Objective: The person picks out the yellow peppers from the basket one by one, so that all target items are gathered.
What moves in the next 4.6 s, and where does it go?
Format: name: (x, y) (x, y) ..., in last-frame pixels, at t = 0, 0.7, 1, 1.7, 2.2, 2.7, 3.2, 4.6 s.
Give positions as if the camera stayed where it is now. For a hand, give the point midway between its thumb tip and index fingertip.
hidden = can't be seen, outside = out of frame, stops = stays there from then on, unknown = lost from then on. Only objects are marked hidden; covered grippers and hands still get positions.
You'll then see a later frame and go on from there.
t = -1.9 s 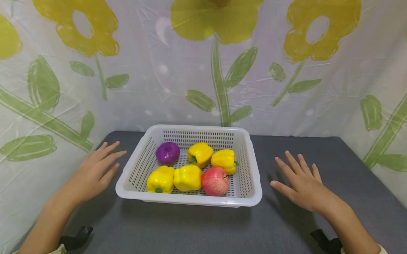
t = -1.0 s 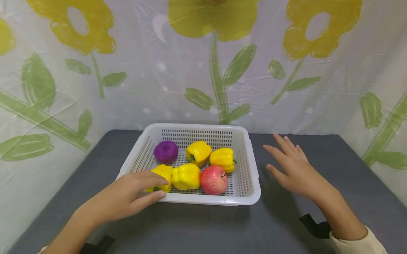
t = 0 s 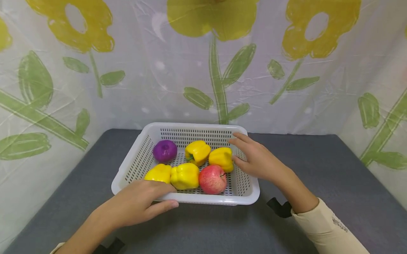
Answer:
right hand: (226, 150) (217, 158) (217, 160) (215, 156) (215, 153) (214, 153) stops

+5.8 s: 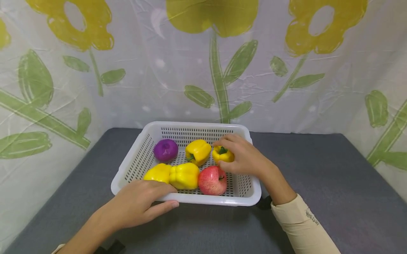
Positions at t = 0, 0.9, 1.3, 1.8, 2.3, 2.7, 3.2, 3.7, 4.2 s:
yellow bell pepper: (223, 155) (224, 155) (224, 155) (224, 155) (224, 155) (224, 154) (227, 150) (231, 144) (241, 135)
right hand: (214, 155) (214, 152) (213, 152) (213, 151) (213, 152) (214, 150) (217, 140) (227, 131) (235, 124)

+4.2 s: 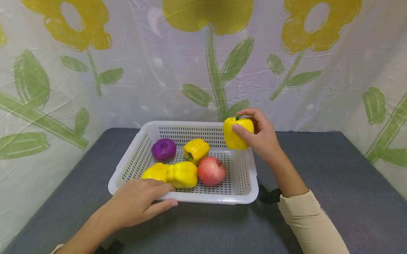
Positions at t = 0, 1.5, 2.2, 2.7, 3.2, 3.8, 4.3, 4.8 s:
yellow bell pepper: (238, 133) (261, 128) (260, 132) (260, 135) (260, 140) (257, 145) stops
right hand: (232, 122) (258, 112) (257, 117) (257, 121) (254, 129) (250, 134) (251, 134) (253, 133)

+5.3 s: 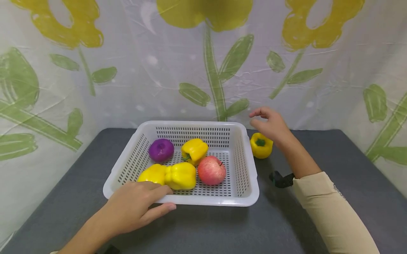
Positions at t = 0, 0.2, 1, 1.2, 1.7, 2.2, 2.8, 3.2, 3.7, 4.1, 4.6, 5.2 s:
right hand: (247, 120) (234, 119) (199, 126) (190, 136) (192, 143) (183, 152) (182, 155) (184, 155) (180, 151) (179, 146) (185, 141) (192, 143)

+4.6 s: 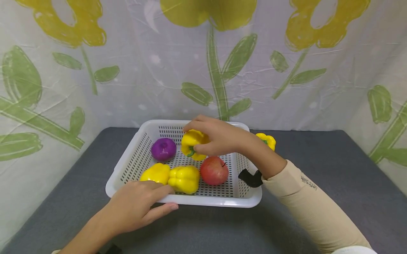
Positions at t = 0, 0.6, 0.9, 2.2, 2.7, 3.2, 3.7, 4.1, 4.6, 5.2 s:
yellow bell pepper: (195, 145) (203, 146) (210, 147) (260, 127) (274, 123) (280, 120) (285, 120) (290, 125) (292, 134) (290, 143)
right hand: (187, 140) (195, 142) (201, 143) (257, 122) (273, 116) (281, 112) (288, 111) (290, 116) (293, 124) (290, 134)

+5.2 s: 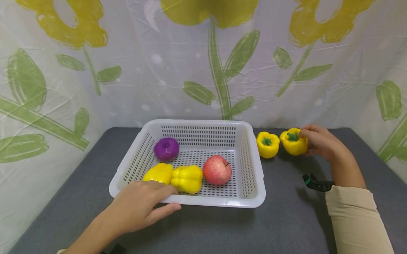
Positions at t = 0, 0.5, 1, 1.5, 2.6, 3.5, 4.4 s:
right hand: (294, 133) (294, 139) (292, 140) (289, 137) (289, 137) (286, 134) (289, 125)

